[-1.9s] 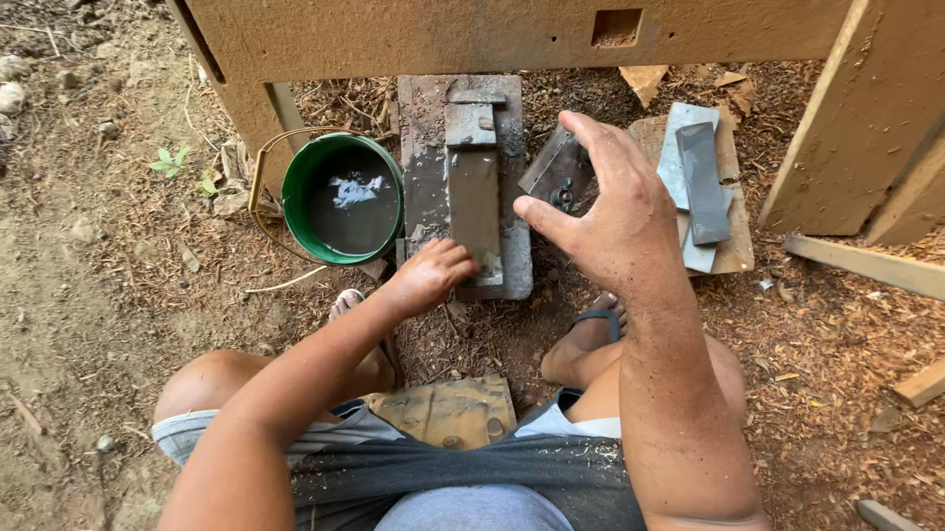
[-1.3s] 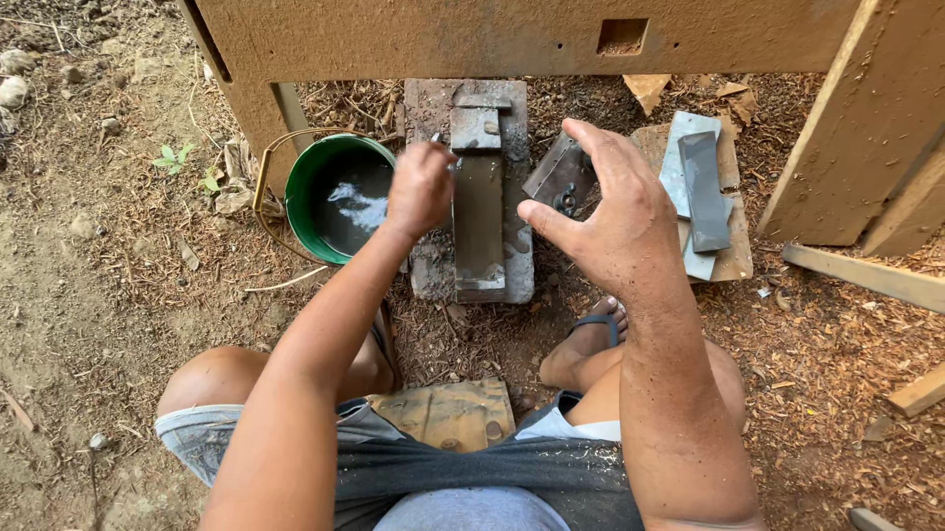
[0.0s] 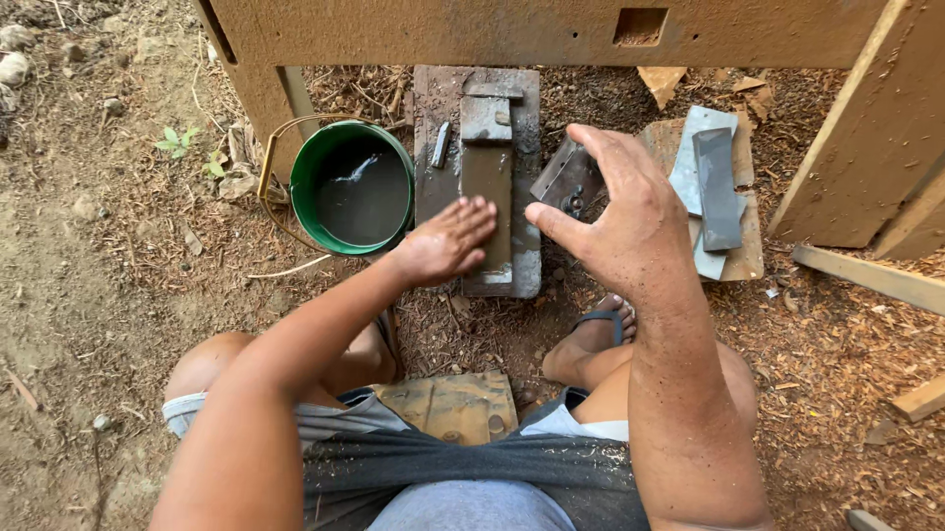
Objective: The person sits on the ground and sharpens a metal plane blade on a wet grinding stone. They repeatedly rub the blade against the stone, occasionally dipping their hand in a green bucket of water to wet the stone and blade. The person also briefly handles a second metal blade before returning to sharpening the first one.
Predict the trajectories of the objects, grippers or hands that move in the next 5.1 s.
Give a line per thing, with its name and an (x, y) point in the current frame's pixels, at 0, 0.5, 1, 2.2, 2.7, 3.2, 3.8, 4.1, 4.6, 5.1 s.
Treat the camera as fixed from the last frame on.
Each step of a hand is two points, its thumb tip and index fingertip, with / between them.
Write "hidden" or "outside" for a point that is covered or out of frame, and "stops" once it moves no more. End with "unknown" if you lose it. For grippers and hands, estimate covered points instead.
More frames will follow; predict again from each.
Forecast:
metal plane blade in clamp holder: (567, 178) (575, 185) (558, 165) (551, 184) (539, 193) (559, 191) (576, 192) (580, 202) (583, 186) (585, 172)
dark blue-gray whetstone: hidden hidden hidden hidden hidden (373, 194) (464, 225) (479, 212) (488, 191) (484, 191)
left hand: (472, 240)/(480, 205) (356, 181)/(354, 185) (475, 215)/(460, 233) (389, 218)/(366, 208) (384, 229)/(373, 212) (357, 234)/(343, 196) (451, 269)/(417, 221) (497, 246)/(446, 198) (504, 239)/(467, 184) (505, 240)/(468, 187)
right hand: (533, 215)/(576, 125) (540, 213)/(581, 132) (526, 198)/(566, 110) (522, 220)/(562, 132) (509, 223)/(543, 142) (529, 223)/(562, 140) (542, 230)/(588, 141) (541, 234)/(589, 144) (550, 219)/(602, 132) (550, 214)/(600, 123)

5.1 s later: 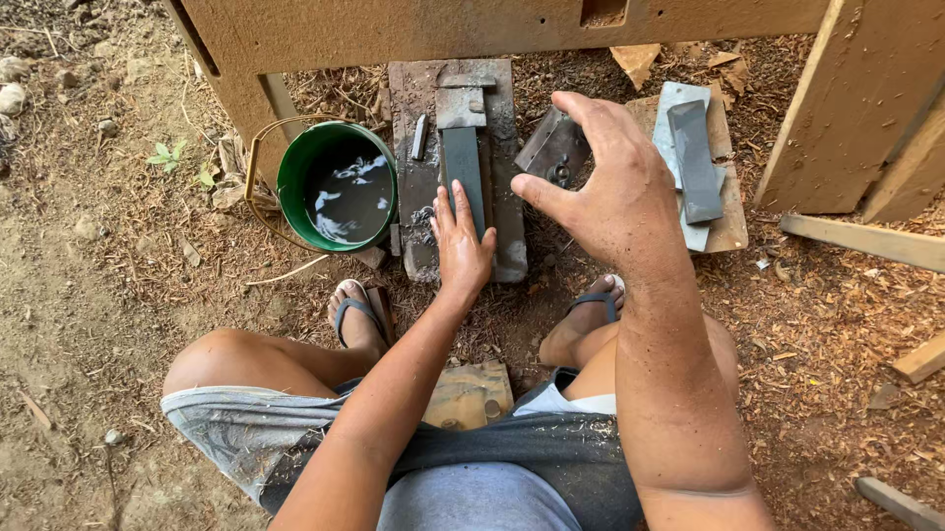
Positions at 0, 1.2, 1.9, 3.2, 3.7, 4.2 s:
metal plane blade in clamp holder: (552, 149) (584, 139) (563, 150) hidden hidden (382, 200)
left hand: (493, 231)/(452, 180) (459, 124)/(455, 121) (460, 130)/(461, 124) (313, 152)/(299, 129) (315, 158)/(283, 129) (296, 165)/(262, 135)
right hand: (521, 193)/(564, 99) (543, 174)/(595, 87) (524, 184)/(565, 98) (361, 203)/(369, 178) (342, 183)/(337, 178) (386, 230)/(386, 160)

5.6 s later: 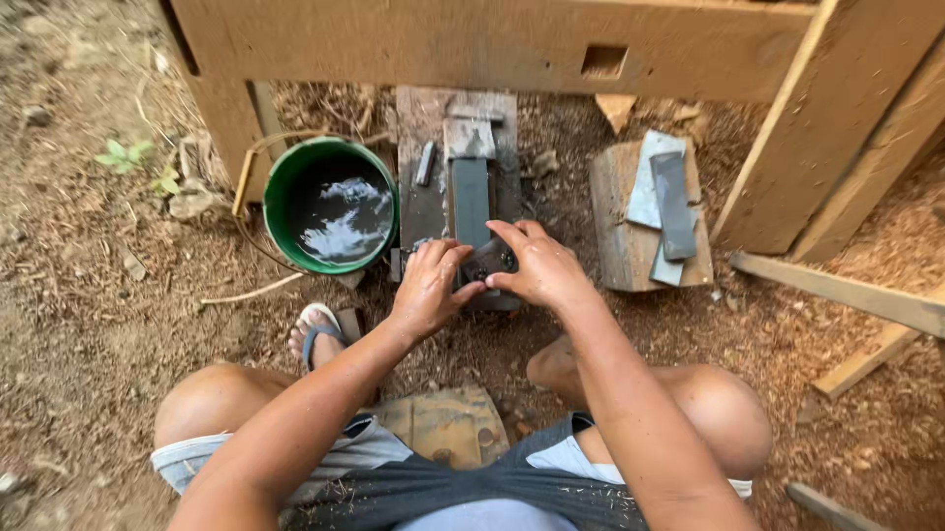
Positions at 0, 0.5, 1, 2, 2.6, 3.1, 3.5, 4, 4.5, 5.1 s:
metal plane blade in clamp holder: (481, 261) (485, 277) (487, 277) (481, 228) (475, 258) (468, 199) (470, 212) (481, 303) (482, 275) (475, 228)
left hand: (474, 287)/(466, 248) (475, 286)/(472, 262) (478, 283)/(476, 259) (469, 254)/(463, 230) (462, 263)/(454, 239) (458, 234)/(447, 213) (461, 251)/(451, 233) (477, 304)/(468, 280) (470, 284)/(470, 269) (470, 241)/(472, 224)
right hand: (489, 284)/(494, 226) (493, 285)/(494, 265) (498, 282)/(494, 261) (493, 259)/(500, 233) (483, 265)/(485, 247) (475, 234)/(483, 211) (480, 243)/(486, 221) (491, 290)/(491, 270) (498, 279)/(491, 261) (502, 253)/(484, 233)

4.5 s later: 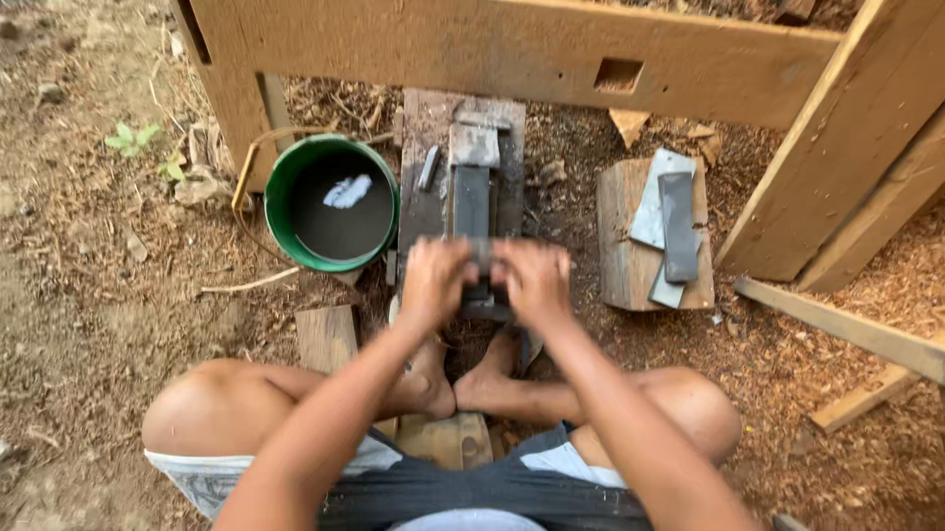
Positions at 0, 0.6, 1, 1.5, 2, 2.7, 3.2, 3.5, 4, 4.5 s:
metal plane blade in clamp holder: (481, 255) (476, 205) (477, 204) (480, 284) (472, 226) (468, 291) (462, 216) (467, 299) (467, 214) (476, 185)
left hand: (469, 265)/(469, 248) (470, 219)/(472, 201) (472, 227)/(470, 205) (473, 286)/(478, 258) (455, 234)/(466, 215) (461, 281)/(450, 256) (453, 236)/(439, 213) (460, 291)/(445, 266) (456, 238)/(441, 218) (465, 221)/(454, 199)
right hand: (498, 261)/(491, 241) (504, 233)/(485, 210) (499, 231)/(487, 213) (500, 262)/(484, 242) (493, 246)/(478, 226) (471, 278)/(479, 252) (477, 236)/(478, 213) (474, 287)/(480, 259) (479, 235)/(481, 213) (484, 223)/(496, 202)

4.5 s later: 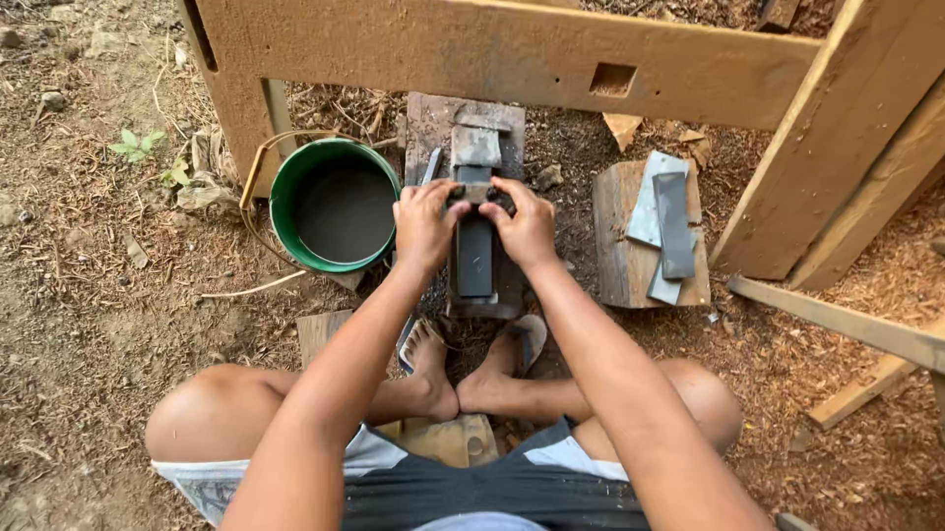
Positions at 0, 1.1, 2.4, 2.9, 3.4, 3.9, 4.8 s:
metal plane blade in clamp holder: (475, 193) (493, 235) (481, 190) (472, 175) (472, 255) (470, 285) (478, 254)
left hand: (465, 228)/(455, 206) (480, 248)/(476, 230) (464, 216)/(461, 200) (464, 209)/(448, 194) (467, 264)/(457, 242) (465, 273)/(450, 251) (471, 265)/(465, 247)
right hand: (483, 230)/(494, 209) (502, 244)/(509, 222) (486, 223)/(500, 199) (483, 217)/(487, 195) (484, 261)/(487, 238) (479, 284)/(482, 258) (488, 261)/(491, 242)

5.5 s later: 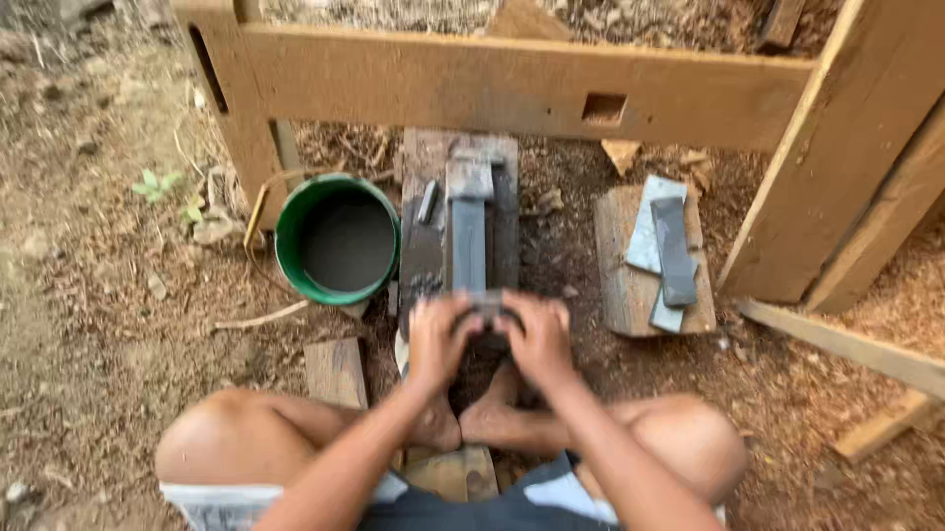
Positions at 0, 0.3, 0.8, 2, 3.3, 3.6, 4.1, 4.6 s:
metal plane blade in clamp holder: (486, 305) (489, 221) (488, 281) (490, 339) (363, 367) (369, 357) (384, 346) (348, 341)
left hand: (481, 307)/(472, 286) (476, 251)/(463, 230) (478, 291)/(471, 273) (467, 366)/(455, 344) (357, 371)/(339, 350) (369, 368)/(340, 348) (405, 361)/(371, 345) (384, 365)/(336, 354)
right hand: (496, 306)/(501, 283) (495, 250)/(507, 228) (494, 296)/(500, 275) (502, 368)/(492, 322) (342, 394)/(362, 346) (370, 384)/(372, 337) (416, 356)/(384, 322) unknown

